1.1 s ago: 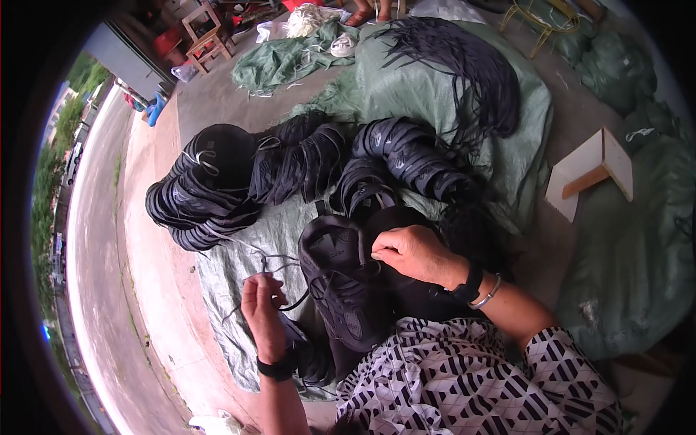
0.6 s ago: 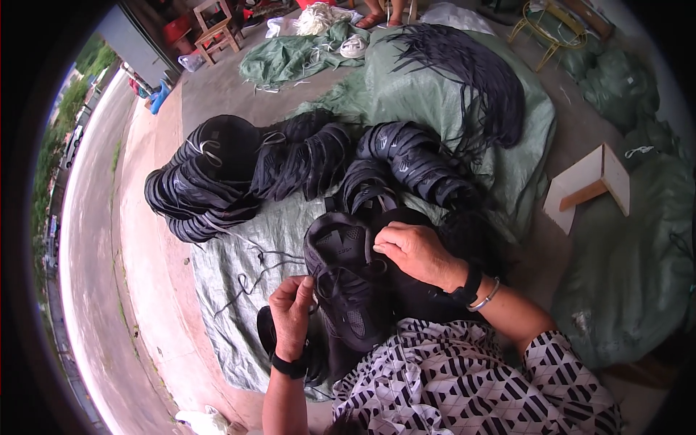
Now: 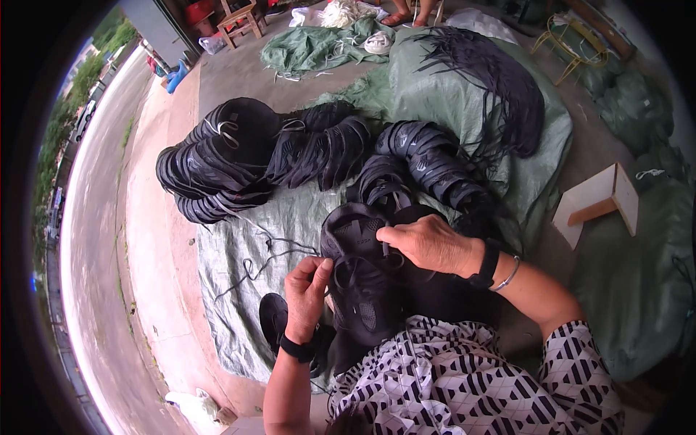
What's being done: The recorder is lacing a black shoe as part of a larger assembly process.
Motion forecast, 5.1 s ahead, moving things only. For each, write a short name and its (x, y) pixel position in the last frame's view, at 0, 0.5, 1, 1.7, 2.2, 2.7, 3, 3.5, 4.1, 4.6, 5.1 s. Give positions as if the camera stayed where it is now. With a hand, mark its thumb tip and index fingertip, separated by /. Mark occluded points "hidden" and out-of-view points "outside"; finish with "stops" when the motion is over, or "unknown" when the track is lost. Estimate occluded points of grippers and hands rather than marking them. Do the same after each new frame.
black shoelace: (355, 269) (356, 266) (363, 259) (363, 261) (363, 261) (362, 260) (365, 258) (366, 262) (355, 266) (357, 264) (361, 263)
left hand: (330, 262)/(331, 272) (336, 251)/(328, 253) (330, 256)/(331, 258) (330, 253)/(332, 258) (330, 252)/(333, 259) (333, 255)/(334, 258) (333, 254)/(335, 258) (335, 255)/(336, 258) (338, 257)/(336, 259) (334, 248)/(334, 265) (325, 266)/(331, 275)
right hand: (394, 242)/(387, 234) (386, 247)/(389, 243) (409, 177)/(408, 185) (396, 241)/(403, 247) (397, 255)/(403, 258) (407, 246)/(403, 253) (412, 243)/(408, 245) (410, 263)/(411, 270) (357, 246)/(354, 242) (366, 238)/(367, 233) (400, 219)/(399, 213)

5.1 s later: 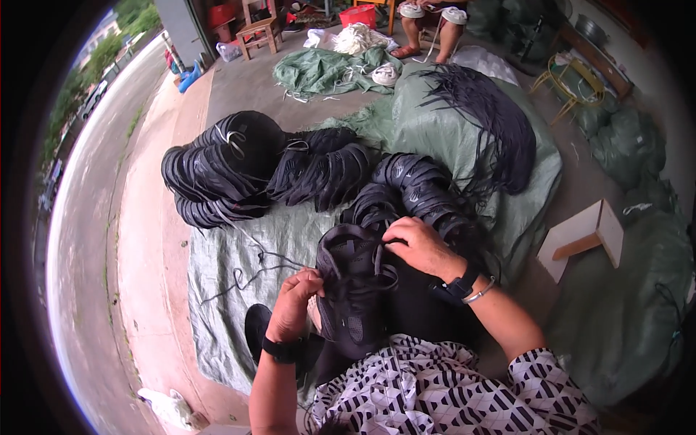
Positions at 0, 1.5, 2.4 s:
black mesh shoe upper: (351, 288) (253, 308) (305, 359)
black shoelace: (352, 279) (234, 305) hidden
left hand: (320, 278)/(324, 287) (232, 292)/(248, 282) (299, 264)/(288, 239)
right hand: (392, 242)/(391, 237) (361, 232)/(348, 218) (351, 240)/(348, 233)

